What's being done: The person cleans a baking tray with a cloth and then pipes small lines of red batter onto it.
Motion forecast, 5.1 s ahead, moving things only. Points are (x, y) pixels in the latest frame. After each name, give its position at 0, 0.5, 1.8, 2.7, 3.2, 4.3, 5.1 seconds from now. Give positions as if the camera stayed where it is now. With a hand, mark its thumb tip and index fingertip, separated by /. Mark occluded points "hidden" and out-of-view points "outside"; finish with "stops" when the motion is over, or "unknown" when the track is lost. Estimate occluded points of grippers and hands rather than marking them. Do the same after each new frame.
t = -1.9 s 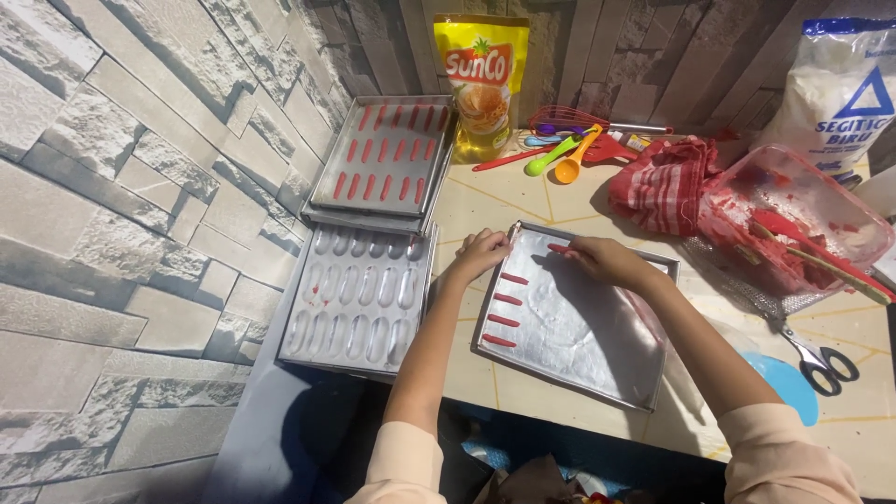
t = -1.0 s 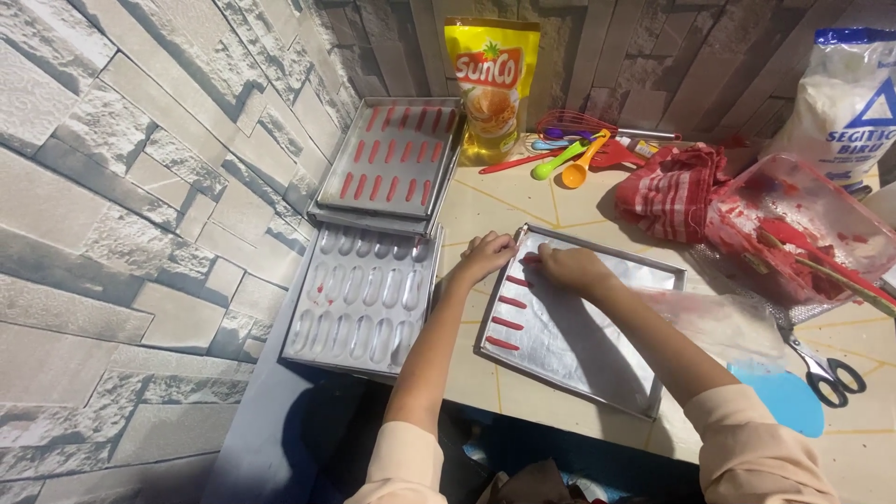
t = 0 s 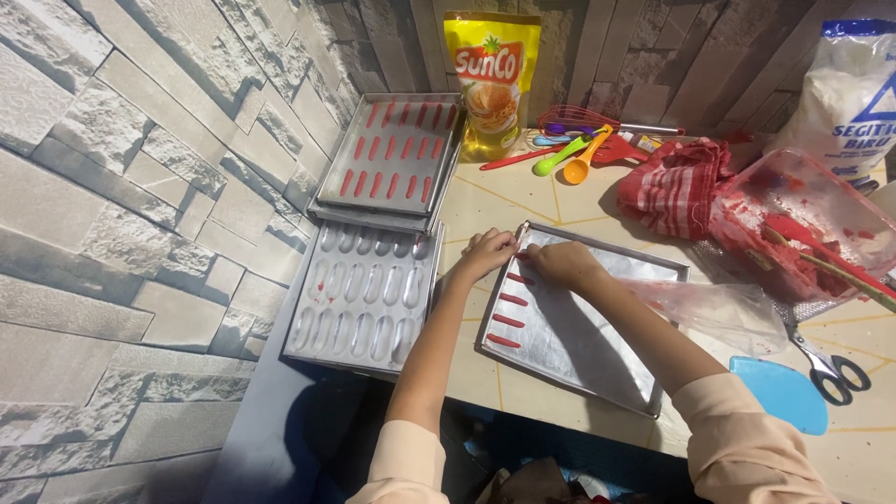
clear piping bag of red batter: (647, 294) (652, 291) (658, 283) (644, 329) (655, 347) (658, 365) (605, 353)
blue plastic dough scraper: (781, 393) (781, 393) (781, 393) (781, 393) (781, 393) (768, 397) (748, 437)
left hand: (519, 248)/(514, 251) (520, 248)/(514, 253) (519, 248)/(513, 251) (520, 247)/(512, 250) (517, 240)/(516, 236) (649, 390)/(663, 375) (596, 354)/(594, 339)
right hand: (545, 258)/(541, 257) (541, 261)/(542, 260) (550, 265)/(548, 265) (574, 278)/(586, 283) (625, 289)/(627, 271) (766, 388)/(766, 370) (722, 497)/(699, 403)

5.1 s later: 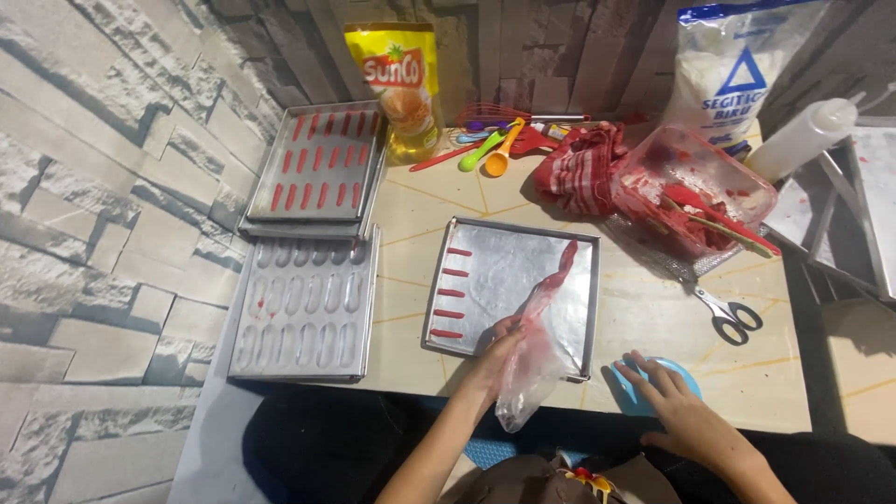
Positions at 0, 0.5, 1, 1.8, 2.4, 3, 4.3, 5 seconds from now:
clear piping bag of red batter: (532, 329) (531, 329) (529, 333) (530, 349) (531, 334) (526, 330) (527, 320) (524, 337)
blue plastic dough scraper: (658, 385) (649, 377) (639, 295) (523, 308) (519, 277) (521, 307) hidden (518, 289)
left hand: (522, 331)/(523, 318) (528, 330)/(548, 327) (527, 330)/(547, 331) (555, 357)/(542, 355) (547, 348)/(552, 334) (541, 349)/(524, 351) (535, 347)/(542, 343) (527, 367)/(535, 366)
right hand: (646, 443)/(617, 362) (645, 411)/(643, 369) (665, 286)/(647, 279) (540, 329)/(525, 307) (540, 293)/(521, 276) (539, 330)/(523, 306) (547, 279)/(521, 249) (534, 308)/(521, 290)

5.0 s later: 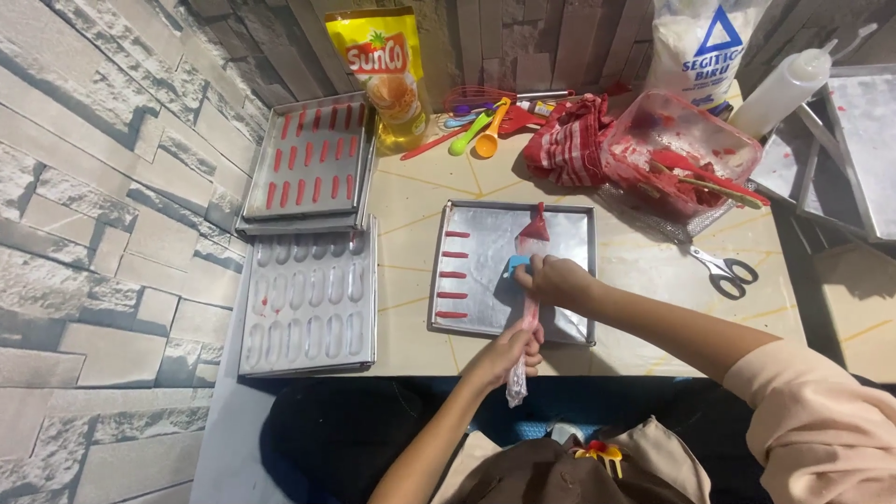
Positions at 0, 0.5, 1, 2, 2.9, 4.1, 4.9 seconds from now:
clear piping bag of red batter: (529, 308) (527, 307) (529, 303) (508, 241) (529, 280) (535, 301) (537, 307)
blue plastic dough scraper: (519, 265) (518, 253) (519, 243) hidden (525, 245) (512, 278) (517, 265)
left hand: (535, 337)/(542, 335) (524, 345)/(529, 353) (531, 348)/(534, 352) (507, 267)/(498, 252) (541, 313)/(527, 300) (542, 333)/(532, 321) (533, 339)/(532, 324)
right hand: (536, 283)/(523, 266) (534, 274)/(524, 256) (558, 259)/(532, 244) (562, 253)/(544, 238) (571, 261)/(540, 243) (547, 284)/(521, 272) (549, 266)/(527, 255)

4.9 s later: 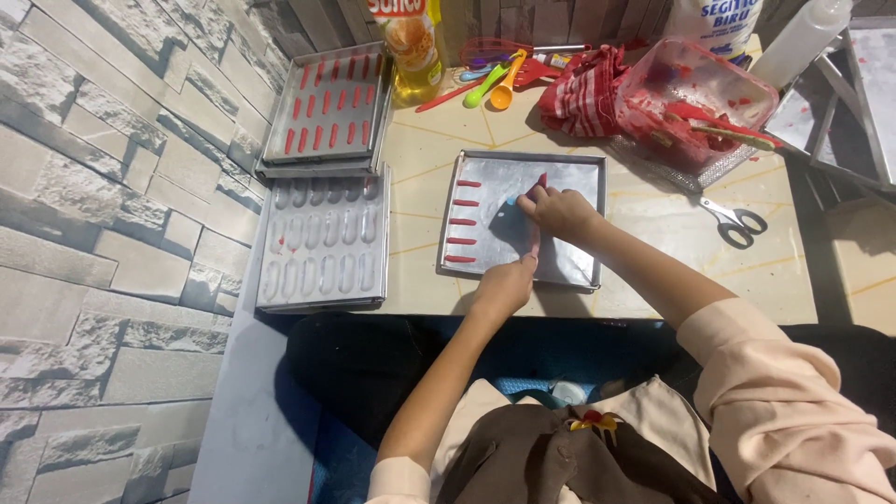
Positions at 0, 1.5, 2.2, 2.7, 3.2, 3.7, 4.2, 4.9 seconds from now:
clear piping bag of red batter: (533, 245) (540, 227) (558, 230) (551, 221) (576, 205) (568, 182) (579, 185) (581, 186)
blue plastic dough scraper: (517, 207) (641, 204) stops
left hand: (527, 275)/(527, 262) (516, 309)/(520, 308) (440, 196)/(433, 176) (437, 216)/(439, 198) (442, 184)/(442, 176) stops
right hand: (548, 210)/(527, 197) (558, 169)/(542, 174) (570, 156)/(565, 188) (540, 199)/(541, 145) (495, 167)/(519, 161) (483, 165)/(495, 156) (474, 170)/(491, 156) (489, 168)/(494, 159)

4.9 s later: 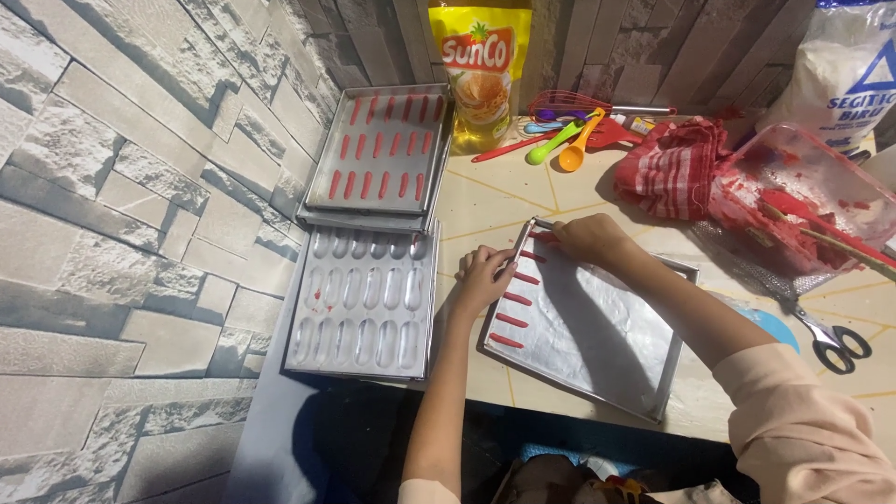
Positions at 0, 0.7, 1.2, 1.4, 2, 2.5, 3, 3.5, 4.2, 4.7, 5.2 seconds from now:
flat metal baking tray: (589, 318) (589, 319) (587, 318) (587, 318) (574, 295) (576, 281) stops
clear piping bag of red batter: (669, 280) (674, 281) (676, 282) (679, 283) (670, 372) (653, 403) (653, 406) (654, 405) (663, 404) (669, 405) (681, 407)
left hand: (514, 268)/(516, 256) (514, 268)/(515, 258) (513, 267)/(514, 258) (514, 268)/(514, 258) (497, 252)/(495, 257) stops
right hand: (561, 244)/(567, 232) (569, 246)/(578, 243) (577, 250)/(583, 249) (577, 251)/(584, 249) (583, 303)/(595, 309) (557, 337)/(573, 327) (561, 340)/(571, 332) (563, 341)/(571, 332) (571, 342)/(576, 336) (584, 343)/(583, 335) (595, 347)/(590, 336)

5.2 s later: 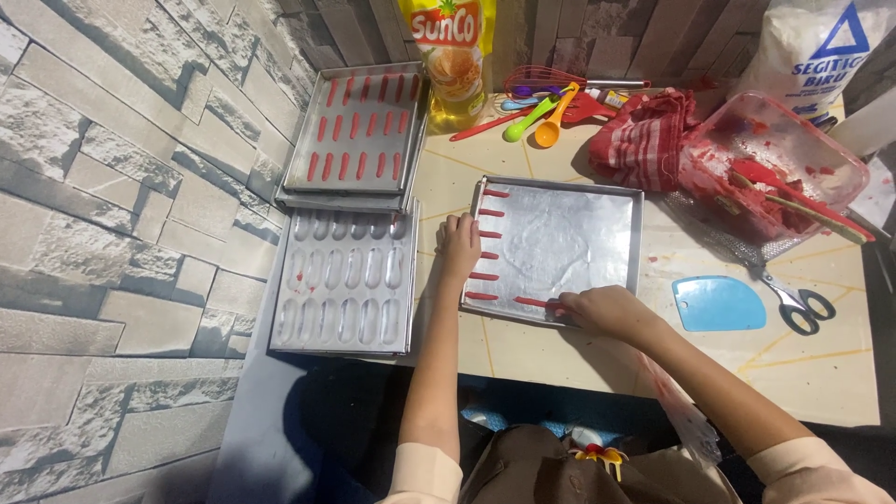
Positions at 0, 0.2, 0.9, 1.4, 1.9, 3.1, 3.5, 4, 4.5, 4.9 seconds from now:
clear piping bag of red batter: (648, 364) (652, 364) (633, 335) (640, 347) (639, 348) (648, 348) (655, 348) (662, 349) (666, 338) (634, 328)
right hand: (567, 311)/(564, 302) (569, 312)/(565, 305) (569, 285)/(572, 273) (539, 290)/(550, 279) (534, 291)/(543, 278) (548, 290)/(548, 280) (555, 290)/(555, 283) (558, 294)/(561, 288) (654, 264)/(642, 257) (680, 264)/(653, 259)

